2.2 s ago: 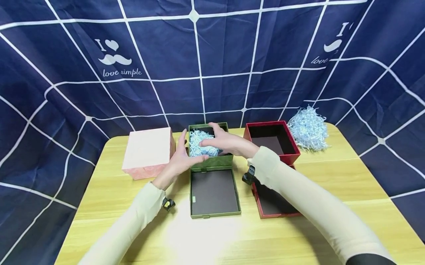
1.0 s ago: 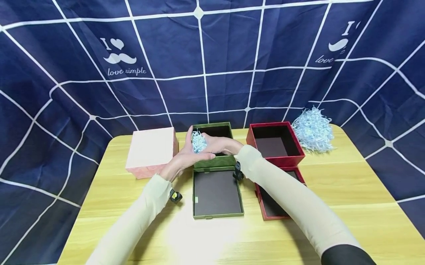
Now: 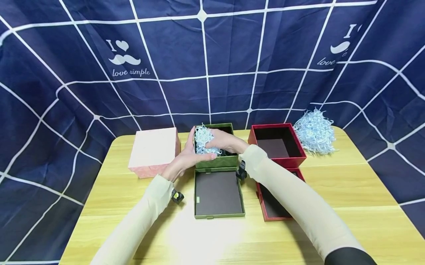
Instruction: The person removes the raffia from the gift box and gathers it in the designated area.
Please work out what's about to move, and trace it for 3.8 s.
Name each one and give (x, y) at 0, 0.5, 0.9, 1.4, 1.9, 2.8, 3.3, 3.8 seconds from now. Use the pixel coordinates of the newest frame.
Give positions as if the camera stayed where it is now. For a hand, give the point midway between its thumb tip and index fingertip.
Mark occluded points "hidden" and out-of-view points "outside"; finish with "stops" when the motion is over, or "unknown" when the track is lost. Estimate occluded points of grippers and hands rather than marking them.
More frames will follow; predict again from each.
light blue raffia bunch: (205, 141) (211, 137) (220, 127) (233, 111) (263, 100) (329, 119) (327, 137) (326, 150)
right hand: (209, 141) (217, 129) (226, 121) (241, 109) (271, 97) (337, 115) unknown

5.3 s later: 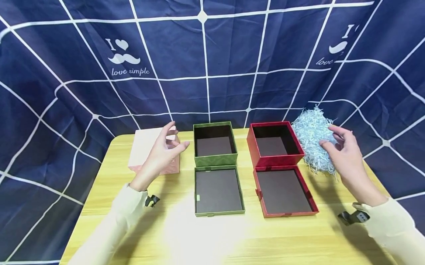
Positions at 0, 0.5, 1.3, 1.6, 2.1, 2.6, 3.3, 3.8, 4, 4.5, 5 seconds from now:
pink gift box lid: (146, 145) (146, 145) (146, 145) (146, 145) (152, 146) (149, 147) (150, 143) (146, 138) (147, 137) (141, 141) (135, 149)
left hand: (186, 131) (158, 136) (137, 144) (138, 144) (139, 142) (139, 141) (137, 138) (128, 133) (127, 140) (121, 147) (117, 161)
right hand: (332, 132) (284, 132) (204, 133) (182, 139) (177, 140) (176, 140) (175, 136) (174, 130) (176, 129) (171, 141) (173, 150)

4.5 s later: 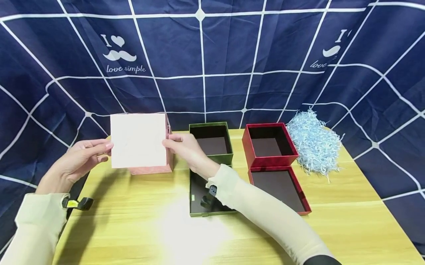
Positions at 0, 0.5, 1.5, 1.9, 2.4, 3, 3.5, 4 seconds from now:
pink gift box lid: (138, 141) (131, 150) (140, 193) (143, 194) (144, 195) stops
left hand: (116, 146) (112, 161) (116, 195) (121, 199) (124, 196) (126, 198) (118, 183) (124, 155)
right hand: (168, 141) (169, 150) (169, 188) (170, 195) (171, 196) (170, 192) (168, 175) (159, 155)

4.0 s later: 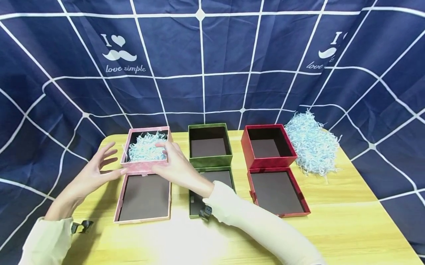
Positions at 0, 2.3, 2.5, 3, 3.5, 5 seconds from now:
light blue raffia bunch: (146, 148) (133, 148) (134, 148) (135, 147) (136, 145) (161, 119)
left hand: (122, 156) (138, 144) stops
right hand: (158, 156) (135, 154) (137, 152) (138, 149) (139, 144) (169, 111)

